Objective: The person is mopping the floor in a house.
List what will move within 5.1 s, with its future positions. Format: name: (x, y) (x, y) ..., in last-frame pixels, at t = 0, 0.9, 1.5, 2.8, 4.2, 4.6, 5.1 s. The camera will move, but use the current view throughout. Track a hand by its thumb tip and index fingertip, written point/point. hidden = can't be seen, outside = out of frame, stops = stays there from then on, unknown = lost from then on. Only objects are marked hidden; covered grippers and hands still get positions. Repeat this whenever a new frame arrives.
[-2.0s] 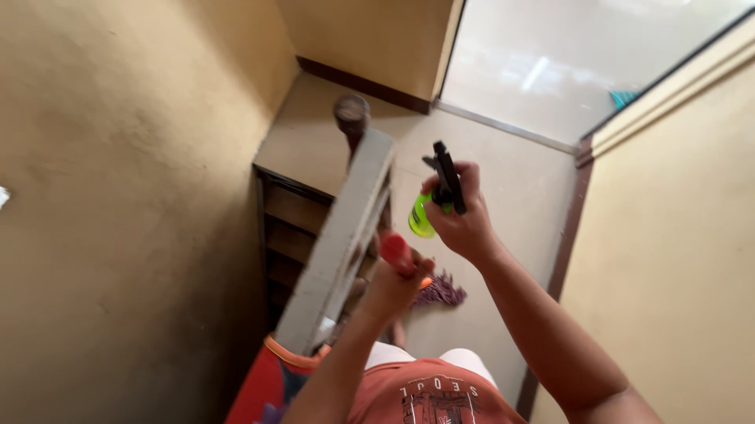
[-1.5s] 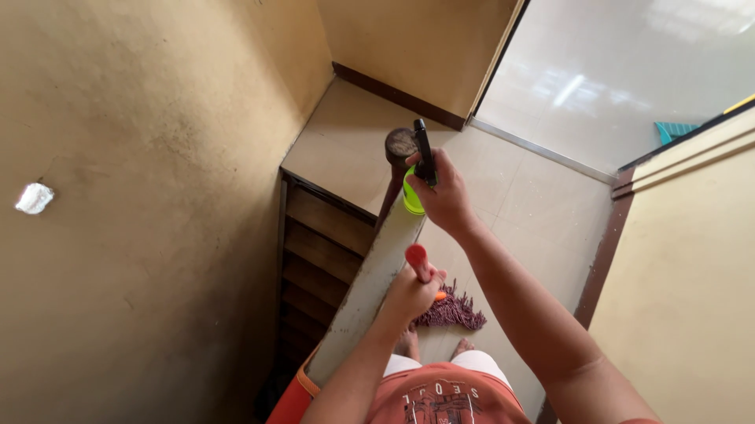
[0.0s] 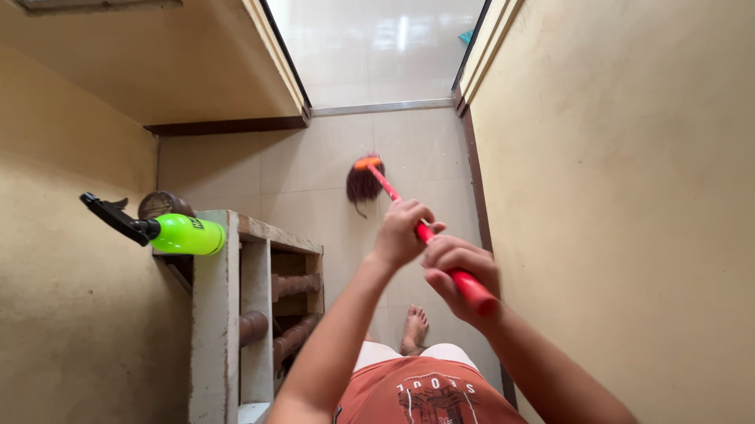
red-handled string mop: (395, 198) (364, 160) (374, 265) (412, 187) (473, 143) (538, 256) (565, 299)
left hand: (440, 223)/(425, 223) (388, 208)/(384, 194) (426, 294)/(408, 300) (418, 251)/(421, 244) (461, 207)/(481, 179) (563, 332)/(559, 325) (584, 370)/(582, 358)
right hand: (426, 272)/(439, 275) (367, 222)/(367, 218) (415, 344)/(432, 336) (415, 259)/(415, 255) (476, 196)/(475, 194) (590, 344)/(589, 342) (620, 396)/(639, 410)

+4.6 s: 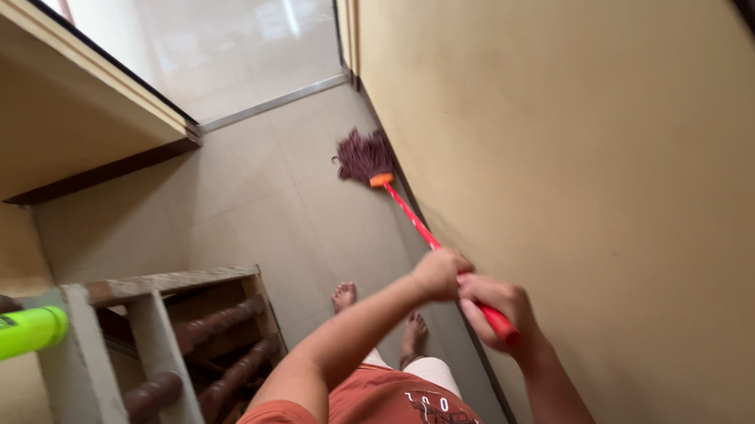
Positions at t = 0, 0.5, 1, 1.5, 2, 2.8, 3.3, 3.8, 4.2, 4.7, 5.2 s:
red-handled string mop: (416, 221) (448, 258) (361, 131) (372, 189) (446, 367) (269, 267) outside outside (268, 363) outside outside
left hand: (467, 286)/(462, 280) (491, 317)/(487, 306) (398, 191)/(401, 182) (413, 240)/(405, 238) (516, 373)/(497, 380) (327, 292)/(321, 281) outside outside (315, 396)/(314, 360) outside outside
right hand: (468, 299)/(467, 298) (498, 345)/(517, 352) (378, 191)/(379, 190) (398, 270)/(401, 270) outside (309, 352)/(312, 350) outside outside outside outside outside

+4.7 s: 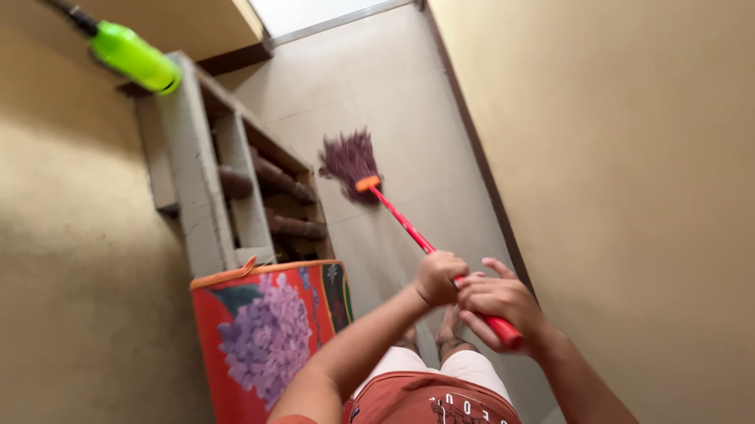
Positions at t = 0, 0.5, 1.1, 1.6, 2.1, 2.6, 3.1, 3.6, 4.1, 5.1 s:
red-handled string mop: (405, 224) (453, 198) (362, 45) (427, 111) (519, 149) (440, 29) (430, 91) (411, 241) (402, 196) (365, 210)
left hand: (471, 282)/(457, 280) (496, 257)/(477, 258) (361, 124)/(360, 90) (461, 194)/(450, 190) (539, 241)/(538, 235) (449, 73)/(443, 67) (439, 136)/(440, 136) (428, 355)/(425, 338) (422, 274)/(424, 264) (392, 297)/(394, 284)
right hand: (468, 313)/(471, 315) (486, 288)/(496, 290) (360, 102)/(359, 96) (455, 201)/(471, 192) (559, 247)/(571, 248) (434, 58)/(439, 57) (466, 115)/(431, 103) (430, 321)/(432, 317) (427, 264)/(420, 253) (400, 279)/(391, 268)

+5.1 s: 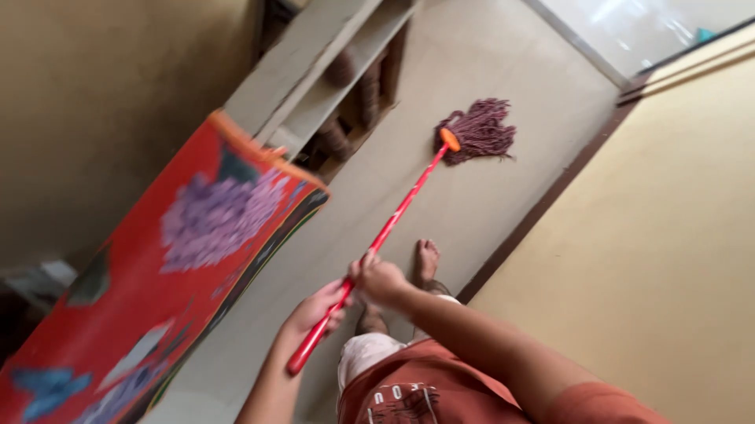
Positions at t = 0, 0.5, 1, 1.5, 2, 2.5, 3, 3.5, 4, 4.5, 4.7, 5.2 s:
red-handled string mop: (402, 207) (363, 203) (468, 69) (468, 24) (353, 154) (309, 272) (276, 416) outside outside outside outside outside
neon green spray bottle: outside outside outside outside (394, 43) (390, 320) (389, 397) outside outside outside outside outside
left hand: (341, 289)/(352, 278) (307, 306)/(318, 290) (449, 122)/(453, 97) (452, 66)/(445, 73) (317, 177)/(317, 191) (279, 291)/(276, 301) outside outside outside outside outside outside
right hand: (361, 280)/(365, 265) (326, 285)/(329, 272) (454, 130)/(448, 104) outside (372, 17)/(395, 12) (378, 293)/(394, 274) (383, 390)/(393, 364) outside/(361, 415) outside outside outside outside

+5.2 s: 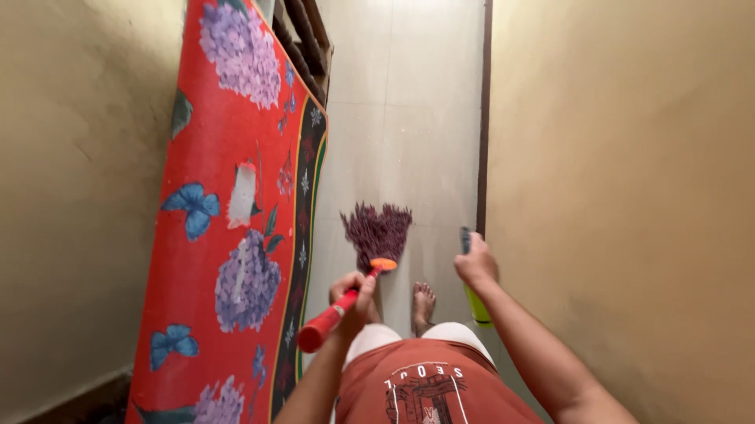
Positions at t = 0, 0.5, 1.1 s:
red-handled string mop: (368, 280) (363, 288) (310, 327)
neon green spray bottle: (477, 291) (455, 301) (267, 273)
left hand: (372, 279)/(363, 295) (366, 283)/(358, 295) (307, 333)/(309, 343)
right hand: (464, 255)/(467, 239) (434, 277)/(427, 255) (250, 271)/(238, 241)

